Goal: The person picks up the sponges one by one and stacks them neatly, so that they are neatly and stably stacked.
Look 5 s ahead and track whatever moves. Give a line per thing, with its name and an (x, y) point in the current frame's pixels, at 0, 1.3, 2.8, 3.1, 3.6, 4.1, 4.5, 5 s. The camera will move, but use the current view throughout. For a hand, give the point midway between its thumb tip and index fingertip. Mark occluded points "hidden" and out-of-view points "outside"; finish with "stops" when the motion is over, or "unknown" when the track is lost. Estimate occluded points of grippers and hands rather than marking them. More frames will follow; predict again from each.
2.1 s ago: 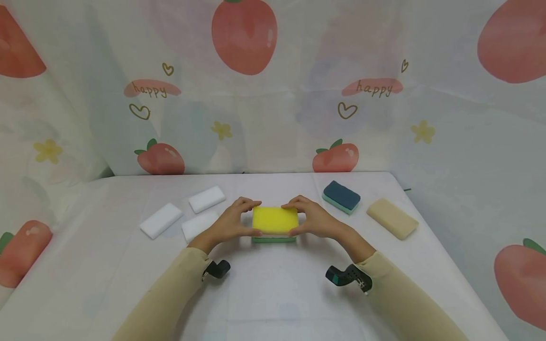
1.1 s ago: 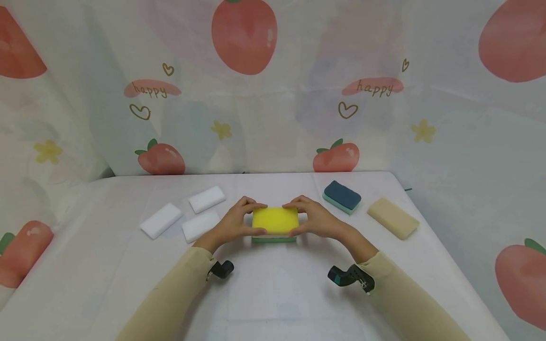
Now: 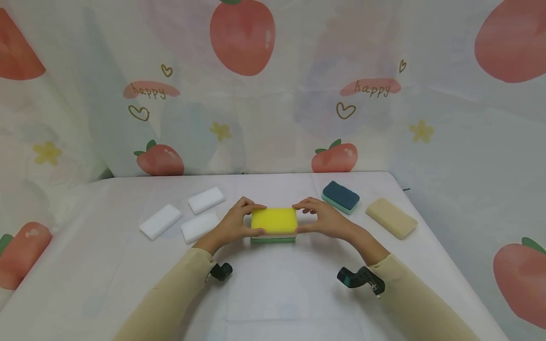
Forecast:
right hand: (303, 218) (377, 201) (402, 218) stops

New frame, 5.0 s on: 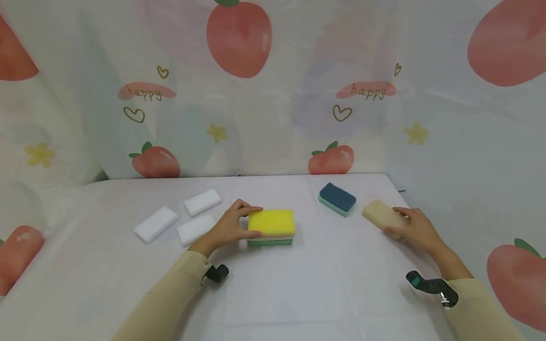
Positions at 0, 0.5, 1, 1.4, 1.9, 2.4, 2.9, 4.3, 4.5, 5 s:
beige sponge: (386, 218) (386, 217) (387, 216) (384, 209) (382, 206) (371, 204) (364, 204) (342, 198) (339, 197) (330, 196)
right hand: (398, 218) (398, 217) (399, 214) (396, 210) (392, 208) (383, 205) (376, 205) (354, 200) (351, 199) (342, 198)

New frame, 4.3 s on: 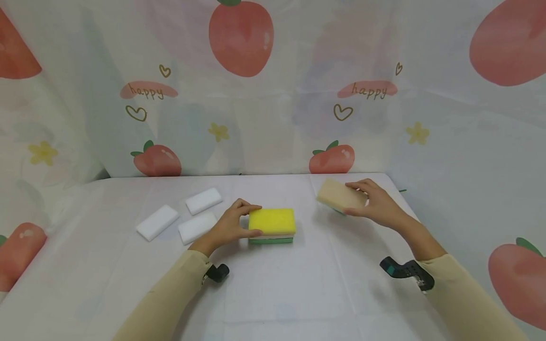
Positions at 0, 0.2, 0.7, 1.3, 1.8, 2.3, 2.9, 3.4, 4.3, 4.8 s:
beige sponge: (342, 197) (340, 196) (331, 195) (320, 195) (309, 197) (302, 199) (292, 202) (286, 206) (278, 209) (276, 211)
right hand: (354, 198) (352, 198) (343, 197) (332, 197) (322, 198) (314, 200) (305, 204) (299, 207) (290, 209) (288, 212)

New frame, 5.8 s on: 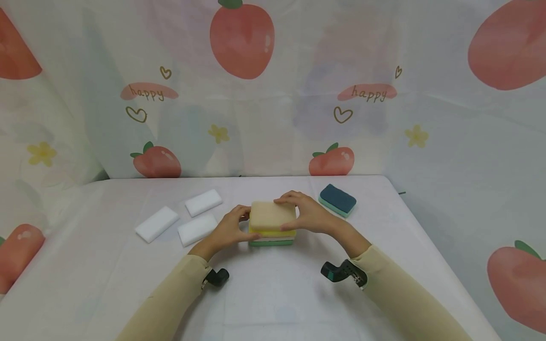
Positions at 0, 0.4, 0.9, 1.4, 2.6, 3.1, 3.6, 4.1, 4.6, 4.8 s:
left hand: (269, 223) (269, 223) (269, 223) (269, 223) (276, 214) stops
right hand: (286, 216) (285, 216) (286, 216) (285, 216) (286, 217) (287, 216) (295, 216) (304, 214) (328, 199) (337, 196)

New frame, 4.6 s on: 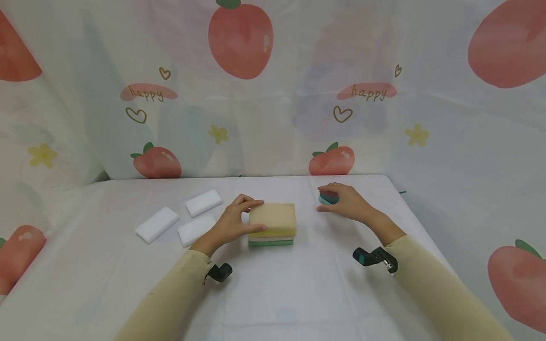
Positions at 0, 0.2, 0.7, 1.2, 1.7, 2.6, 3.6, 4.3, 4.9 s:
blue and green sponge: (330, 197) (330, 197) (338, 200) (337, 199) (337, 199) (337, 199) (335, 198) (326, 192) (318, 191)
right hand: (327, 199) (337, 195) (348, 197) (349, 199) (349, 199) (348, 199) (346, 198) (338, 193) (329, 192)

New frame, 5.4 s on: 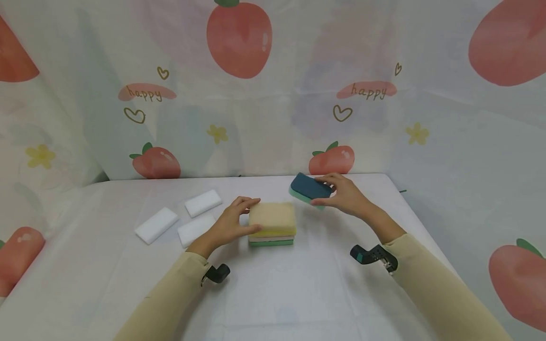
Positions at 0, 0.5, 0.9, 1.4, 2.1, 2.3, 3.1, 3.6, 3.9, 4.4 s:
blue and green sponge: (311, 190) (304, 190) (300, 192) (295, 194) (285, 197) (284, 198) (278, 202) (276, 206) stops
right hand: (322, 191) (317, 192) (314, 194) (308, 197) (300, 200) (298, 201) (292, 205) (290, 207) stops

